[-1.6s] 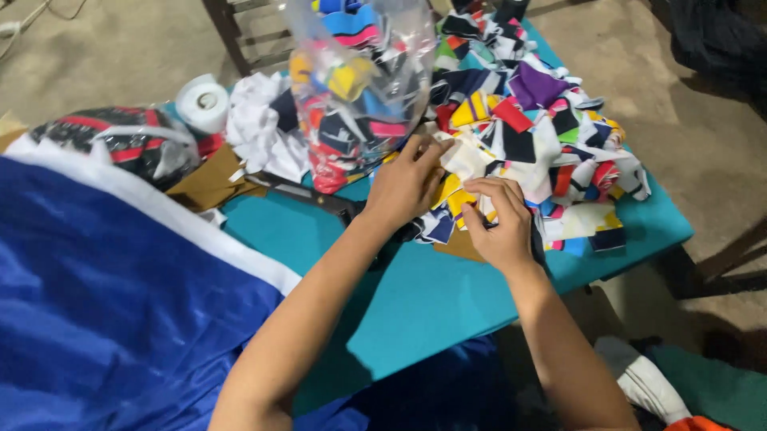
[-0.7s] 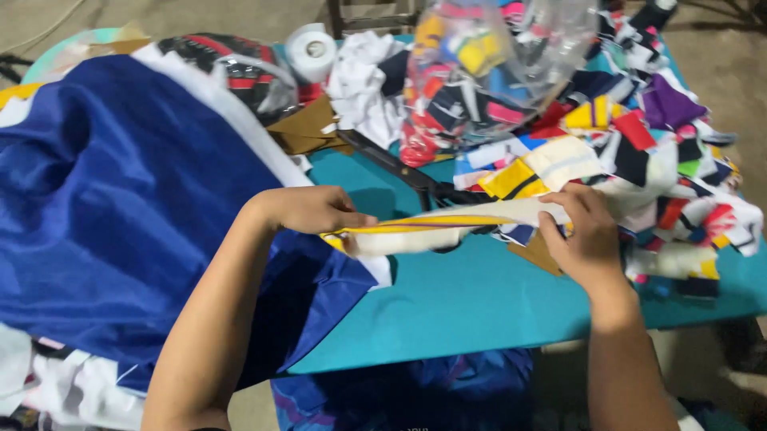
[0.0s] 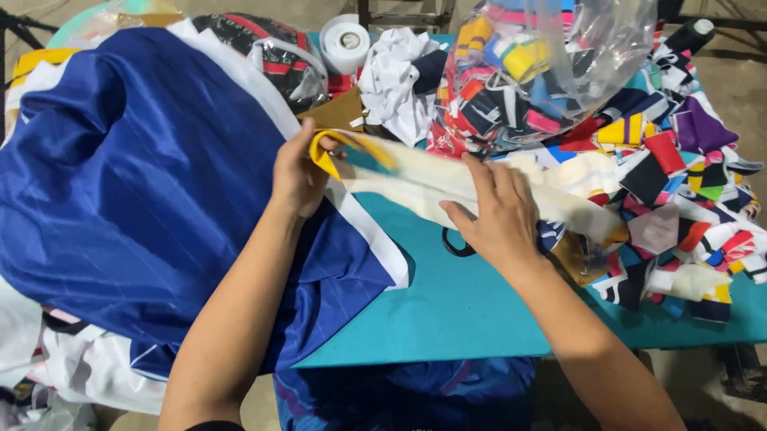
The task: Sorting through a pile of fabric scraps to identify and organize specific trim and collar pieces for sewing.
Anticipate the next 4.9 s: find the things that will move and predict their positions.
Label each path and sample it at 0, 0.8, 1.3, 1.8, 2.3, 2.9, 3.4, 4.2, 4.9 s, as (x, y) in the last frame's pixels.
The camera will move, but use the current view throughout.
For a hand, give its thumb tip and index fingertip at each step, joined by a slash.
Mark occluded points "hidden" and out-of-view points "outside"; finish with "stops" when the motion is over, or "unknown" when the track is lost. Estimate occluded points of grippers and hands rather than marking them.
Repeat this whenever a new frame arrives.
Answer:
yellow collar strip with purple stripe and white ends: (437, 183) (422, 199) (410, 175) (389, 185) (425, 210) (471, 196) (479, 200) (432, 153) (397, 178)
left hand: (316, 126)/(339, 148) (388, 199)/(386, 212) (377, 195)/(380, 166) (367, 168)/(376, 153) (439, 218)/(457, 213) (465, 208)/(463, 148) (430, 180)/(443, 165) (411, 150)/(403, 94) (383, 139)/(395, 127)
right hand: (444, 199)/(464, 157) (440, 200)/(445, 176) (421, 131)/(418, 136) (423, 197)/(410, 184) (459, 203)/(462, 227) (483, 246)/(470, 256) (513, 245)/(480, 211) (436, 158)/(402, 123) (423, 194)/(401, 189)

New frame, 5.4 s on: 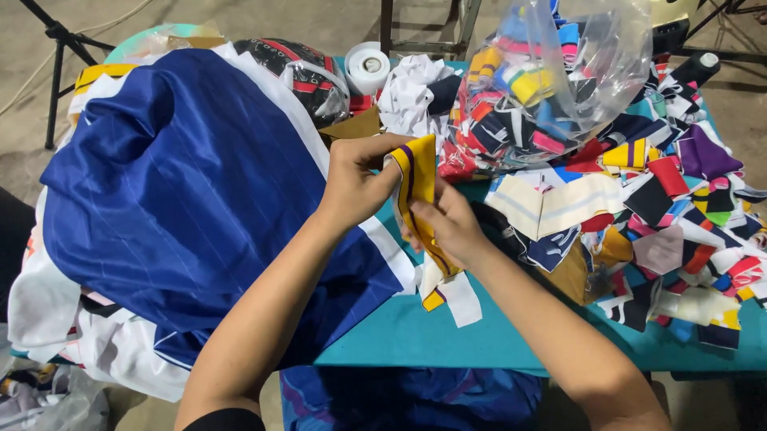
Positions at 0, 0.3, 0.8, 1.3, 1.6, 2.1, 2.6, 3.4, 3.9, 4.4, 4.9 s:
yellow collar strip with purple stripe and white ends: (418, 186) (395, 189) (382, 194) (375, 171) (367, 163) (420, 230) (414, 214) (426, 221) (429, 227) stops
left hand: (403, 155)/(423, 145) (361, 145)/(380, 127) (346, 143)/(357, 116) (346, 109)/(364, 96) (314, 94)/(324, 81) (400, 233)/(416, 186) (378, 193)/(400, 170) (405, 209)/(430, 173) (408, 210)/(433, 192) (422, 217)/(440, 192) (419, 204)/(429, 192)
right hand: (415, 199)/(411, 191) (409, 224)/(407, 227) (412, 231)/(402, 232) (391, 217)/(390, 197) (422, 222)/(421, 223) (421, 224)/(410, 223) (421, 223)/(408, 215) (426, 203)/(418, 196) (428, 206)/(420, 194) (436, 195)/(425, 187) (422, 197)/(416, 190)

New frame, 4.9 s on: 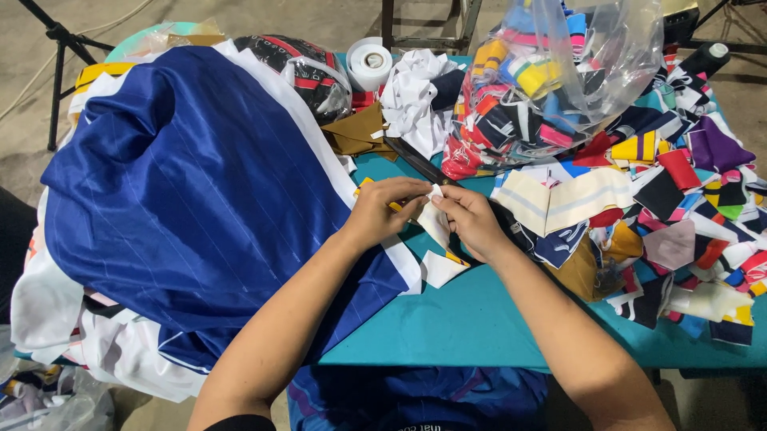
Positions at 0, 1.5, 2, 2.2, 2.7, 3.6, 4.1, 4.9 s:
yellow collar strip with purple stripe and white ends: (434, 225) (406, 197) (437, 214) (436, 215) (425, 199) (418, 198) (414, 201) (382, 198)
left hand: (424, 201)/(434, 188) (366, 152)/(372, 143) (419, 210)/(435, 190) (418, 211)/(435, 191) (406, 188)/(415, 175) (401, 183)/(411, 171) (410, 192)/(418, 185) (449, 221)/(438, 223)
right hand: (427, 194)/(421, 187) (435, 199)/(422, 198) (441, 191)/(421, 198) (438, 193)/(421, 199) (433, 207)/(432, 172) (444, 212)/(427, 192) (499, 239)/(501, 214) (399, 244)/(409, 171)

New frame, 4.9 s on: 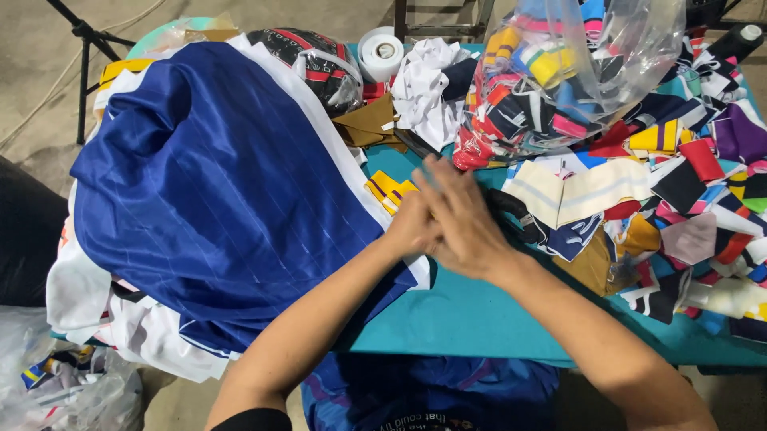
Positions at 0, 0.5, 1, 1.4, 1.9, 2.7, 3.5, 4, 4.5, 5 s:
yellow collar strip with purple stripe and white ends: (393, 194) (437, 220) (441, 216) (435, 211) (437, 210) (439, 205) (434, 206) (437, 209) stops
left hand: (460, 217)/(449, 219) (447, 204)/(449, 208) (440, 195)/(445, 201) (432, 188)/(439, 186) (432, 182)/(437, 185) (436, 183)/(438, 187) (433, 182)/(438, 183) (434, 186)/(440, 185) (431, 185)/(438, 181) (433, 195)/(436, 192)
right hand: (409, 241)/(419, 168) (463, 267)/(455, 240) (469, 173)/(458, 180) (443, 201)/(434, 167) (450, 186)/(442, 174) (472, 176)/(469, 152) (442, 203)/(446, 171) (449, 197)/(448, 178) (467, 192)/(452, 172) (460, 202)/(457, 166)

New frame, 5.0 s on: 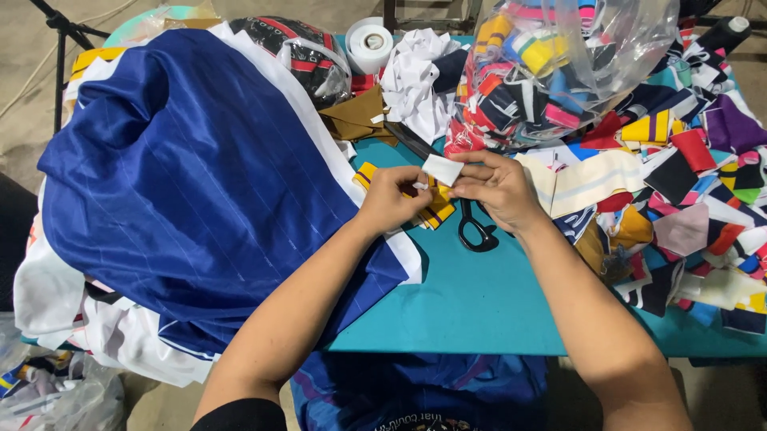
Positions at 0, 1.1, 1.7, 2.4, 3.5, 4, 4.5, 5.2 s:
yellow collar strip with purple stripe and white ends: (434, 198) (427, 192) (433, 198) (434, 200) (434, 203) (423, 180) (361, 158) (403, 158)
left hand: (425, 187)/(428, 184) (409, 155)/(414, 150) (425, 173)/(431, 147) (431, 179)/(438, 158) (435, 177)/(438, 171) (407, 129)/(414, 128) (218, 62)/(230, 66) (222, 68)/(237, 76)
right hand: (453, 194)/(449, 157) (466, 157)/(472, 152) (442, 175)/(438, 169) (436, 179)/(441, 168) (438, 175)/(436, 176) (420, 206)/(425, 173) (479, 237)/(476, 248) (560, 221)/(562, 228)

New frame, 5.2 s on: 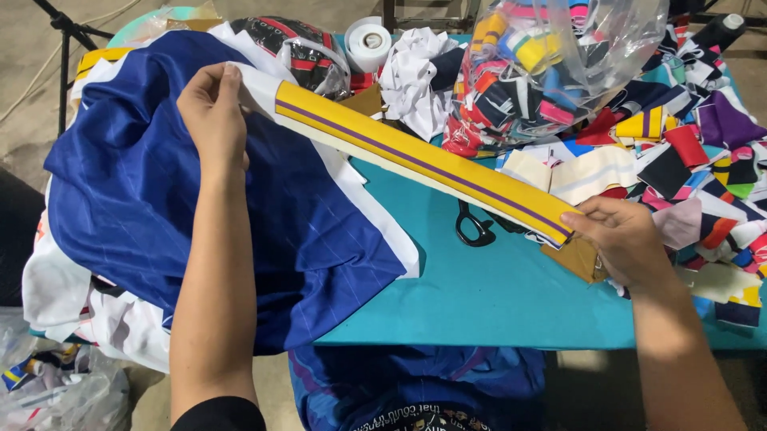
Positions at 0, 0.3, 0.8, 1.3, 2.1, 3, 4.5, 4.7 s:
yellow collar strip with purple stripe and white ends: (405, 156) (433, 165) (466, 185) (449, 169) (448, 177) (422, 175) (449, 185) (414, 184)
left hand: (226, 67)/(241, 75) (271, 95)/(279, 99) (326, 136)/(325, 123) (285, 114)/(286, 111) (279, 114)/(281, 112) (263, 110)/(264, 107) (318, 138)/(322, 136) (323, 141)/(325, 134)
right hand: (561, 218)/(563, 225) (580, 207)/(588, 190) (604, 186)/(612, 176) (603, 200)/(595, 184) (610, 228)/(600, 224) (556, 229)/(557, 207) (555, 156)/(556, 145) (471, 149)/(478, 130)

